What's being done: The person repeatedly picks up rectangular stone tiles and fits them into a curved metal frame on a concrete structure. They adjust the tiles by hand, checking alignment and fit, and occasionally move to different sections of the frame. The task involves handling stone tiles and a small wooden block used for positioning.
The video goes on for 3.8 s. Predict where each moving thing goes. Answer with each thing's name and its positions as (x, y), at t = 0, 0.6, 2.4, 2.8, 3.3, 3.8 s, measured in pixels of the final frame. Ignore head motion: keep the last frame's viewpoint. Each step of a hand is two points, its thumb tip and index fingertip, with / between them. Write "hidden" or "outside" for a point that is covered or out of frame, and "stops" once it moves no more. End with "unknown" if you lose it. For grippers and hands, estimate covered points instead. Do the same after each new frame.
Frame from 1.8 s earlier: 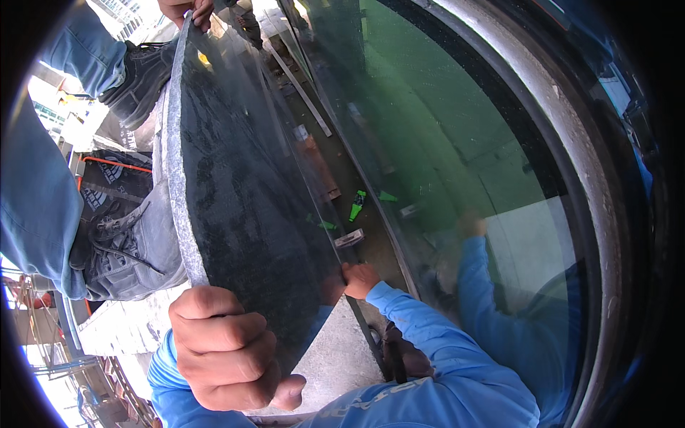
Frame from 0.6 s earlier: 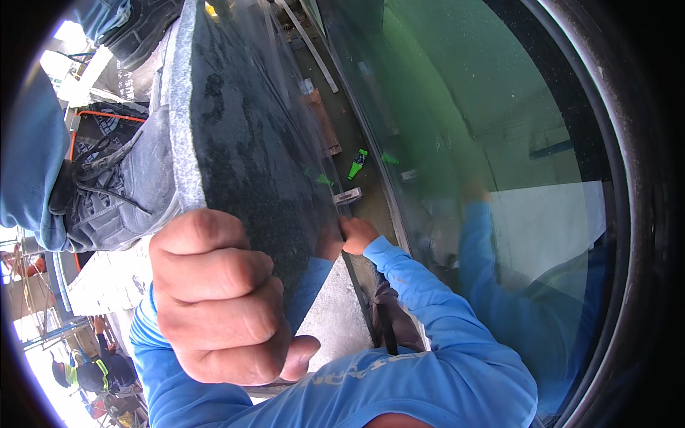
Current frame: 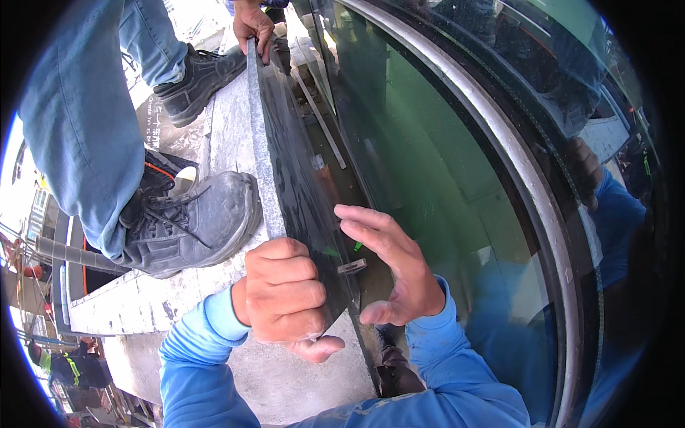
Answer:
dark rectangular stone tile: (294, 187) (239, 190) (271, 216) (284, 245) (291, 204) (297, 202)
left hand: (339, 335)/(306, 311) (349, 318)/(334, 295) unknown
right hand: (359, 331)/(342, 230) (292, 347)/(281, 271) (313, 239)/(282, 202) (334, 318)/(299, 237) (344, 280)/(296, 227) (339, 300)/(288, 245)

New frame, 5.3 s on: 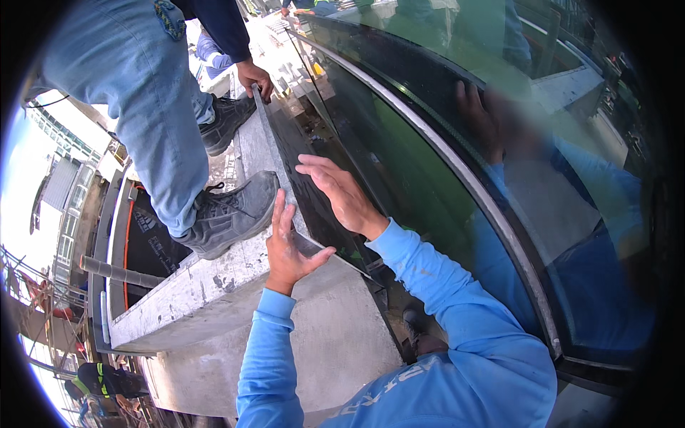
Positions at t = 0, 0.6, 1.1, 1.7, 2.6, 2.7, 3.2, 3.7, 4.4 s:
dark rectangular stone tile: (300, 177) (298, 184) (310, 200) (297, 186) (295, 187) (292, 184) (305, 200) (311, 208) (300, 193)
left hand: (336, 248)/(293, 200) (330, 249)/(290, 203) (312, 238)/(288, 197) (304, 249)/(282, 210) (357, 424)/(343, 420) outside/(335, 427) outside outside (349, 424)/(349, 425)
right hand: (319, 173)/(301, 167) (337, 258)/(320, 216) (355, 229)/(324, 225) (326, 234)/(313, 209) (307, 197)/(308, 166) (308, 193)/(307, 163) (301, 228)/(301, 185) (312, 208)/(305, 191) (288, 242)/(304, 198)

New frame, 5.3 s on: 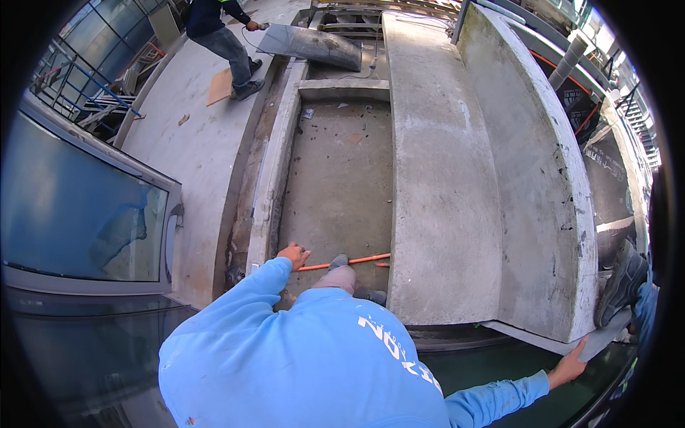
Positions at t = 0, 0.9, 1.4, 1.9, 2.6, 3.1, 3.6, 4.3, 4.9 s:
dark rectangular stone tile: (573, 345) (494, 265) stops
left hand: (310, 252)/(304, 250) (296, 169)/(292, 172) (288, 221)/(283, 224) (265, 205)/(264, 210) (193, 154)/(197, 159) (169, 101)/(168, 106) (159, 142)/(157, 148) (160, 112)/(158, 114) (188, 125)/(183, 129)
right hand: (586, 336)/(584, 347) (584, 341)/(574, 354) (546, 301)/(543, 318) (526, 251)/(531, 274) (389, 85)/(409, 89) (268, 29)/(277, 25) (192, 61)/(199, 58) (165, 76)/(172, 75) (168, 94)/(173, 90)

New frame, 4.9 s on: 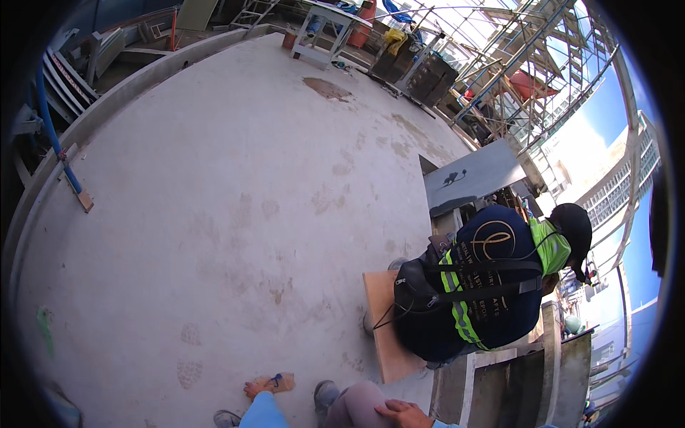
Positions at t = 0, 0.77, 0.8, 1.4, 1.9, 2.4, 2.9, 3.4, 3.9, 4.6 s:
cardboard scrap with blue print: (278, 382) (257, 414) (266, 423) (527, 408) (556, 384) hidden outside hidden hidden hidden
left hand: (270, 387)/(247, 384) (254, 414)/(235, 405) (260, 425)/(241, 413) (515, 418)/(481, 396) (528, 382)/(506, 357) outside outside unknown
right hand: outside/(378, 408) outside/(371, 423) outside/(369, 420) (532, 400)/(504, 407) (569, 395)/(543, 391) unknown

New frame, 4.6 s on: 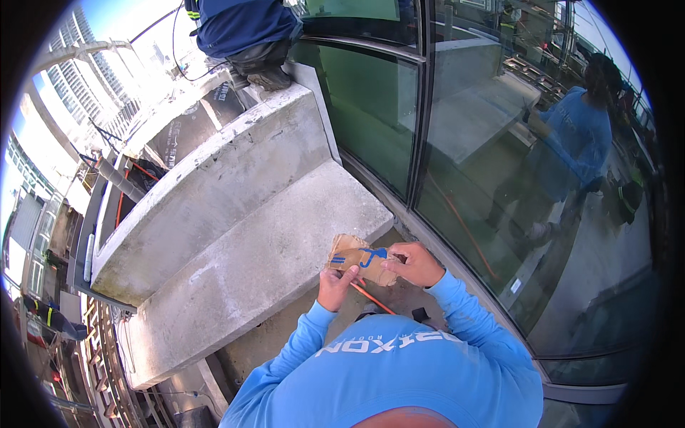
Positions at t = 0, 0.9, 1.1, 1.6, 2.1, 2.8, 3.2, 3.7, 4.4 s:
dark rectangular stone tile: (317, 98) (326, 47) (324, 43) (302, 43) (288, 52) (296, 53) (293, 55) (304, 35) (283, 57)
cardboard scrap with blue print: (362, 260) (318, 71) (311, 69) (302, 52) (298, 52) (288, 49) (282, 48) hidden hidden
left hand: (357, 266)/(358, 262) (313, 93)/(299, 79) (315, 95)/(298, 75) (322, 94)/(308, 73) (321, 96)/(310, 80) (314, 94)/(309, 84) (311, 88)/(309, 83) (314, 86)/(308, 82) (318, 82)/(311, 79)
right hand: (386, 261)/(386, 255) (322, 77)/(322, 80) (317, 74)/(318, 77) (308, 48)/(309, 46) (300, 48)/(301, 43) (288, 47)/(292, 45) (284, 46)/(286, 42) (339, 128)/(341, 130) (358, 155)/(356, 152)

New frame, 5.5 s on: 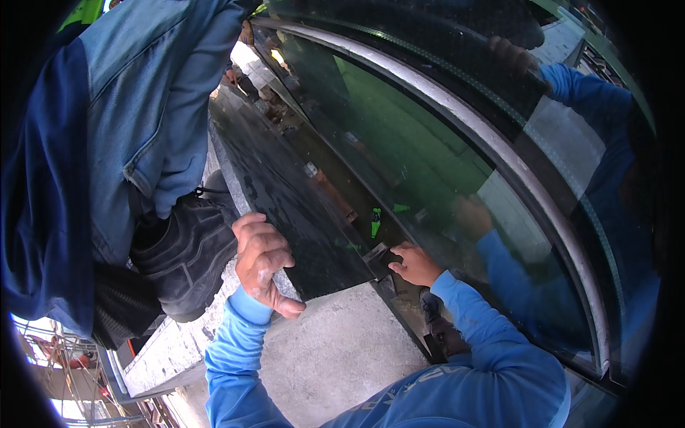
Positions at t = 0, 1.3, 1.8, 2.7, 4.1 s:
dark rectangular stone tile: (284, 198) (266, 178) (269, 190) (273, 233) (262, 198)
cardboard scrap with blue print: hidden (232, 44) (273, 63) (305, 125) (250, 134)
left hand: (314, 318)/(287, 259) (296, 315)/(299, 301) (307, 341)/(302, 296) (344, 249)/(325, 243) (377, 225)/(359, 226)
right hand: (391, 265)/(392, 250) (226, 56)/(247, 41) (284, 79)/(287, 67) (333, 117)/(334, 96) (272, 169)/(281, 131)

